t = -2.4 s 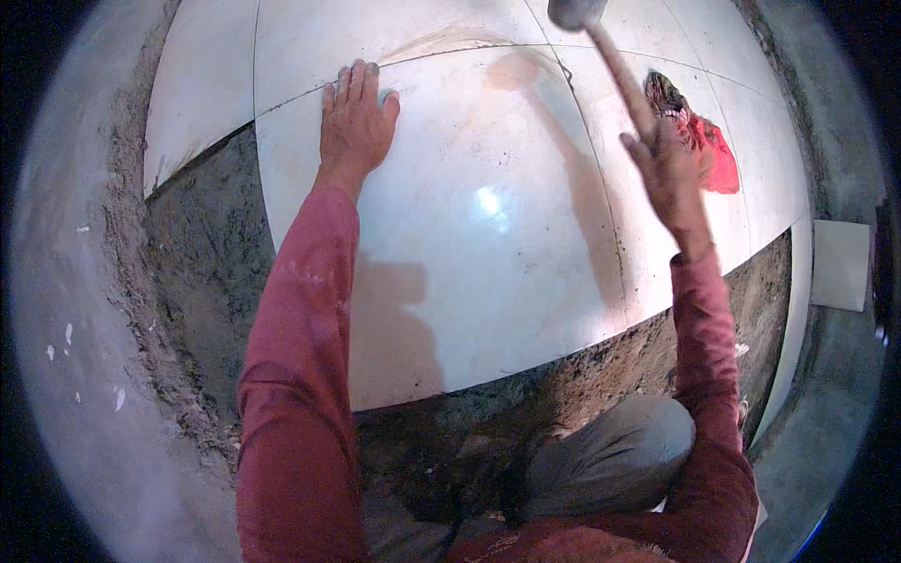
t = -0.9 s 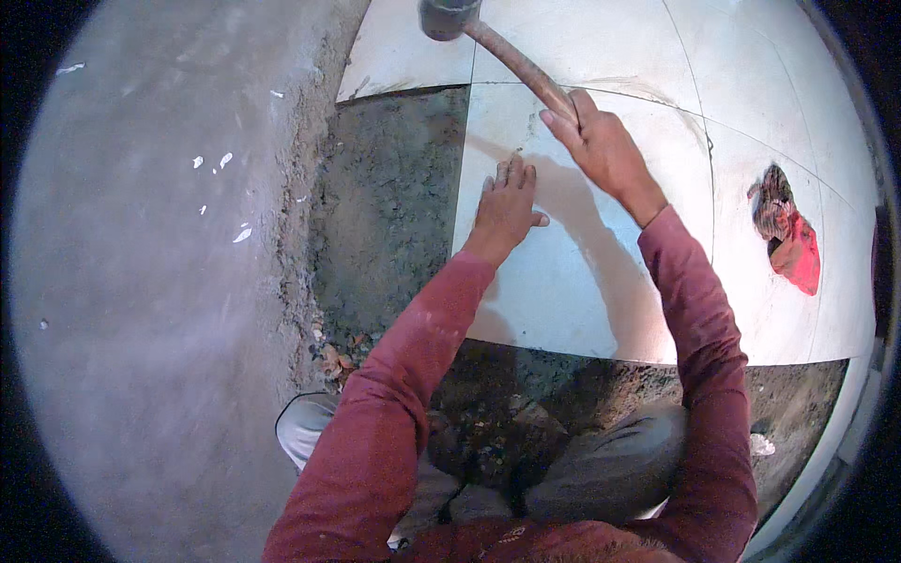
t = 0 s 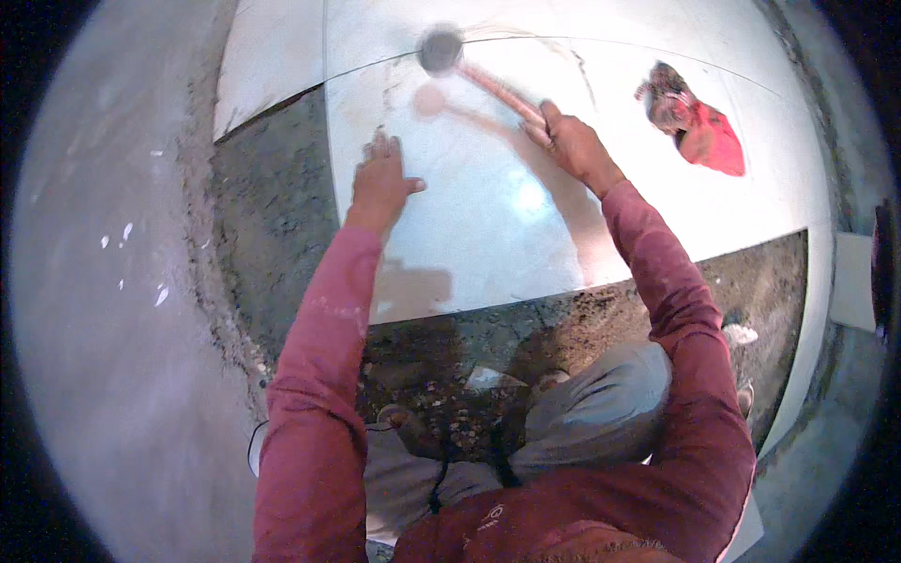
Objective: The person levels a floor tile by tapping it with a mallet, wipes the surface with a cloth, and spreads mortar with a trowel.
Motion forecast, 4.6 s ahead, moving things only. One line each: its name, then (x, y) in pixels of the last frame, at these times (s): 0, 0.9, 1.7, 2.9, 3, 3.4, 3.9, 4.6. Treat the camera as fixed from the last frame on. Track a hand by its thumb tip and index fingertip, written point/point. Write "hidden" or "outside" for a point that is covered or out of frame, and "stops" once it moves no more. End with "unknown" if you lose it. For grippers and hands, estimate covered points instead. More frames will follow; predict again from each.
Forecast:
wooden-handled rubber mallet: (484, 80) (624, 172) (657, 261) (729, 299) (747, 303) (663, 257) (681, 242) (655, 270)
left hand: (417, 185)/(389, 139) (466, 230)/(448, 166) (462, 227)/(442, 162) (460, 223)/(438, 159) (456, 219)/(437, 157) unknown
right hand: (526, 128)/(547, 119) (620, 206)/(634, 199) (629, 287)/(642, 280) (739, 304)/(748, 287) (742, 290)/(754, 275) (645, 287)/(659, 276) (651, 267)/(666, 266) (636, 281)/(647, 272)

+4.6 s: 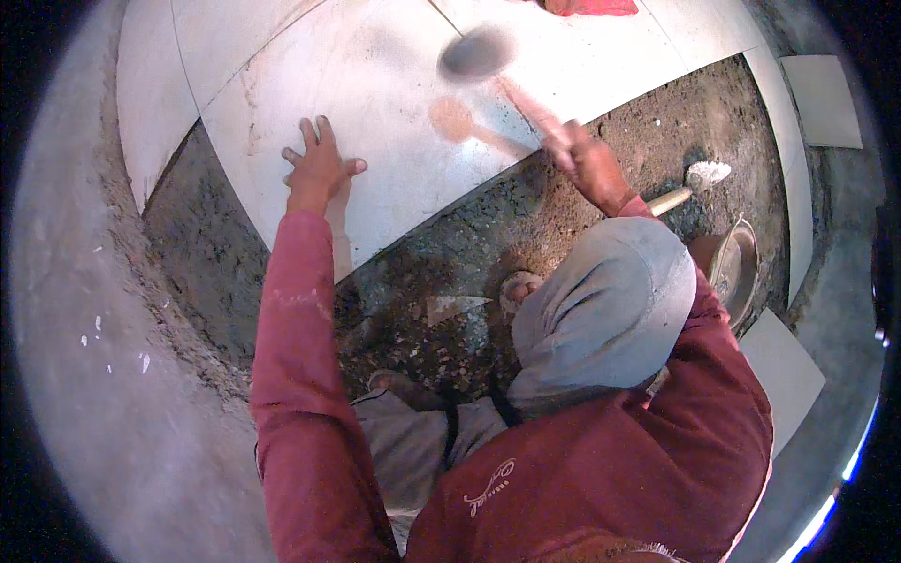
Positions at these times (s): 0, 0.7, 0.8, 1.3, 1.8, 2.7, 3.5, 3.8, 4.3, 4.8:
wooden-handled rubber mallet: (518, 99) (684, 135) (668, 130) stops
red cloth with striped patch: (588, 7) (588, 7) (588, 7) outside (224, 87) (319, 6) (606, 208) (551, 35) (227, 114) outside
left hand: (362, 166)/(321, 119) (341, 124)/(312, 106) (334, 119)/(304, 101) (349, 121)/(315, 100) (365, 136)/(331, 132) (347, 121)/(314, 98) stops
right hand: (550, 141)/(559, 128) (673, 157)/(686, 153) (669, 101)/(684, 99) outside (201, 107)/(195, 92) (278, 32)/(277, 11) (588, 192)/(591, 169) outside (200, 142)/(201, 130) outside

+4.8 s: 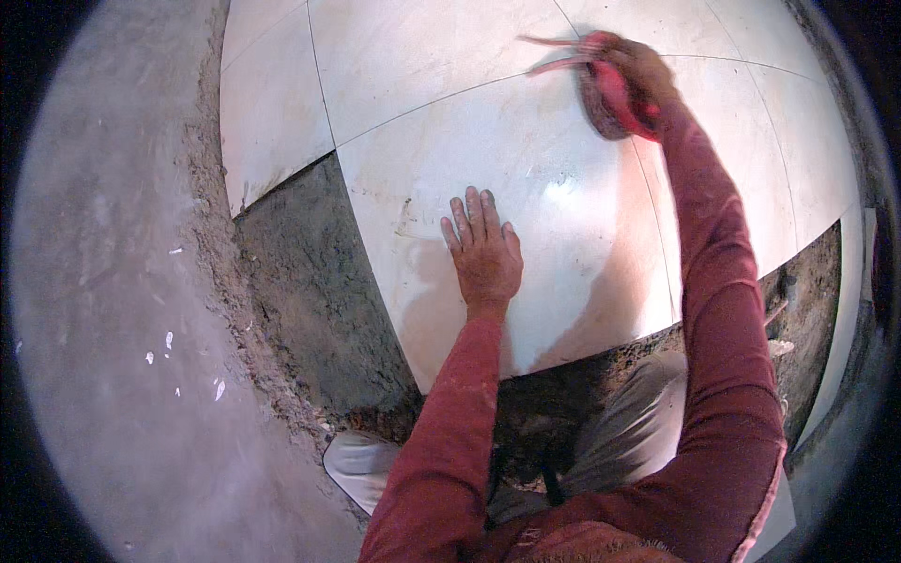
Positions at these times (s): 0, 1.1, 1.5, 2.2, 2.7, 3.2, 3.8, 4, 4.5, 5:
wooden-handled rubber mallet: (779, 307) (779, 307) (779, 307) (779, 307) (779, 307) (779, 307) (779, 307) (778, 333) (773, 361) (538, 174)
red cloth with striped patch: (617, 89) (355, 117) (409, 289) (680, 201) (717, 208) (721, 321) (768, 215) stops
left hand: (507, 227)/(483, 194) (388, 128)/(352, 107) (443, 297)/(402, 280) (692, 235)/(710, 210) (727, 254)/(739, 237) (730, 350)/(735, 298) (662, 322)/(667, 280) (675, 314)/(680, 273) (433, 201)/(378, 149) unknown
right hand: (607, 55)/(600, 47) (622, 128)/(630, 98) (677, 128)/(678, 109) (734, 152)/(733, 139) (762, 149)/(756, 137) (764, 192)/(767, 177) (761, 295)/(779, 292) (779, 296)/(780, 306) (757, 248)/(748, 237) (589, 217)/(587, 191)

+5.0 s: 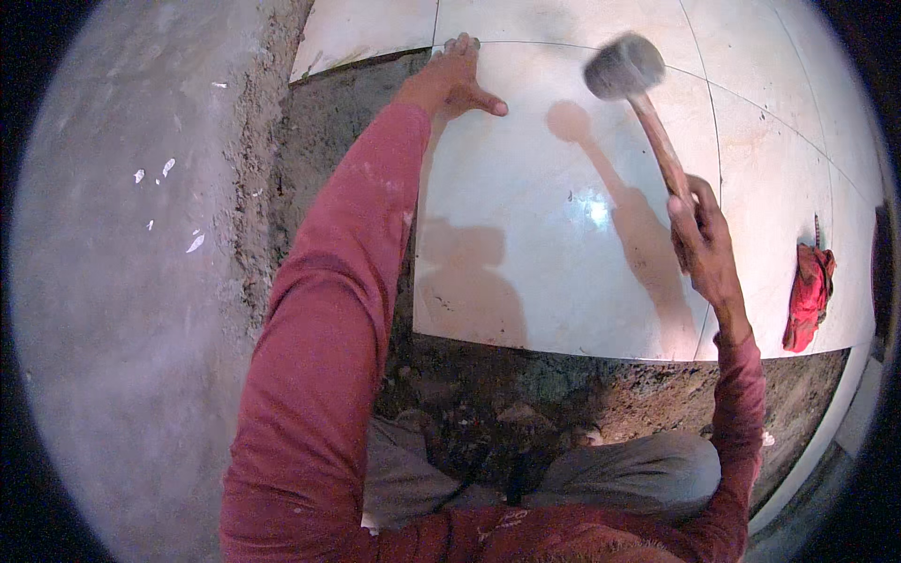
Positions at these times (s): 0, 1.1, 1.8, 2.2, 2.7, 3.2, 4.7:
wooden-handled rubber mallet: (653, 131) (690, 273) (818, 361) (793, 335) (790, 237) (795, 164) (501, 103)
right hand: (677, 202)/(677, 183) (659, 298)/(659, 286) (752, 329)/(753, 321) (743, 310)/(750, 306) (747, 248)/(757, 249) (754, 168)/(754, 171) (527, 128)/(547, 117)

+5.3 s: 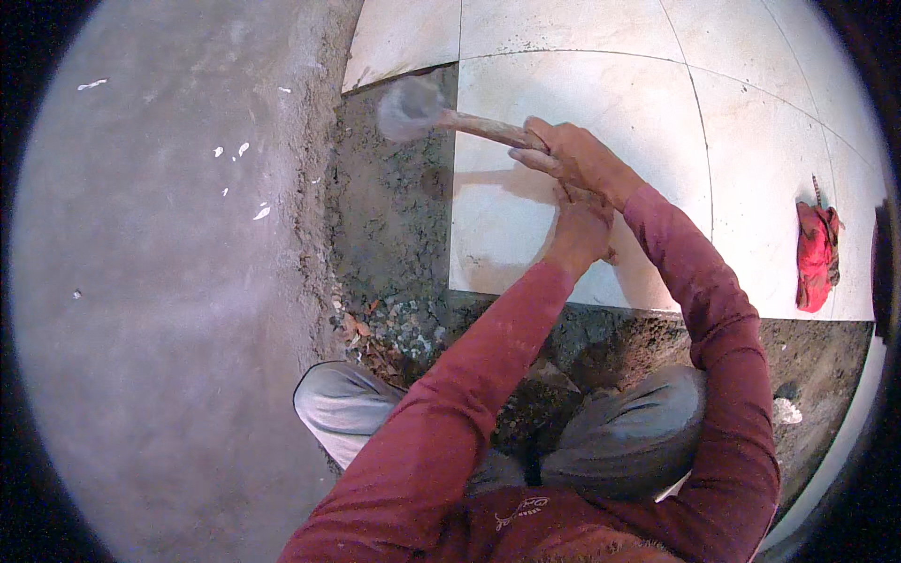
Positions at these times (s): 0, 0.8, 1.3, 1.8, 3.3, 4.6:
wooden-handled rubber mallet: (472, 125) (509, 153) (468, 121) (521, 128) (792, 316) hidden
red cloth with striped patch: (816, 253) (816, 253) (816, 253) (816, 253) (816, 253) (713, 63)
left hand: (611, 261)/(603, 205) (615, 258)/(613, 191) (612, 253)/(604, 186) (615, 259)/(609, 184) (607, 246)/(607, 162) (579, 169)/(557, 131)
right hand: (520, 157)/(532, 141) (542, 167)/(558, 151) (523, 146)/(542, 133) (539, 141)/(555, 132) (760, 345)/(749, 349) (714, 58)/(712, 36)

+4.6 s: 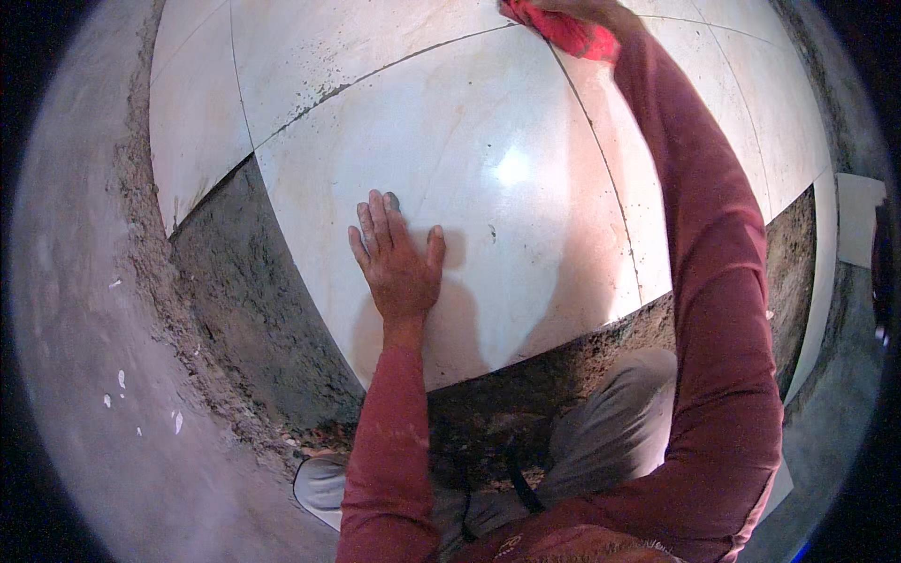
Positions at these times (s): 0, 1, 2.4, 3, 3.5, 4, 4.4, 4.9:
red cloth with striped patch: (566, 25) (714, 313) (239, 117) (698, 103) (460, 54) (279, 146) (565, 37) (472, 32)
left hand: (435, 229)/(390, 199) (430, 220)/(383, 190) (447, 247)/(406, 219) (453, 231)/(403, 195) (444, 232)/(393, 198) (444, 259)/(404, 231) (436, 236)/(389, 201) (435, 233)/(389, 199)
right hand: (553, 4)/outside (727, 294)/(726, 275) (222, 113)/(214, 105) (690, 81)/(693, 70) (460, 45)/(450, 20) (246, 157)/(247, 146) (575, 25)/(574, 18) (414, 52)/(407, 37)

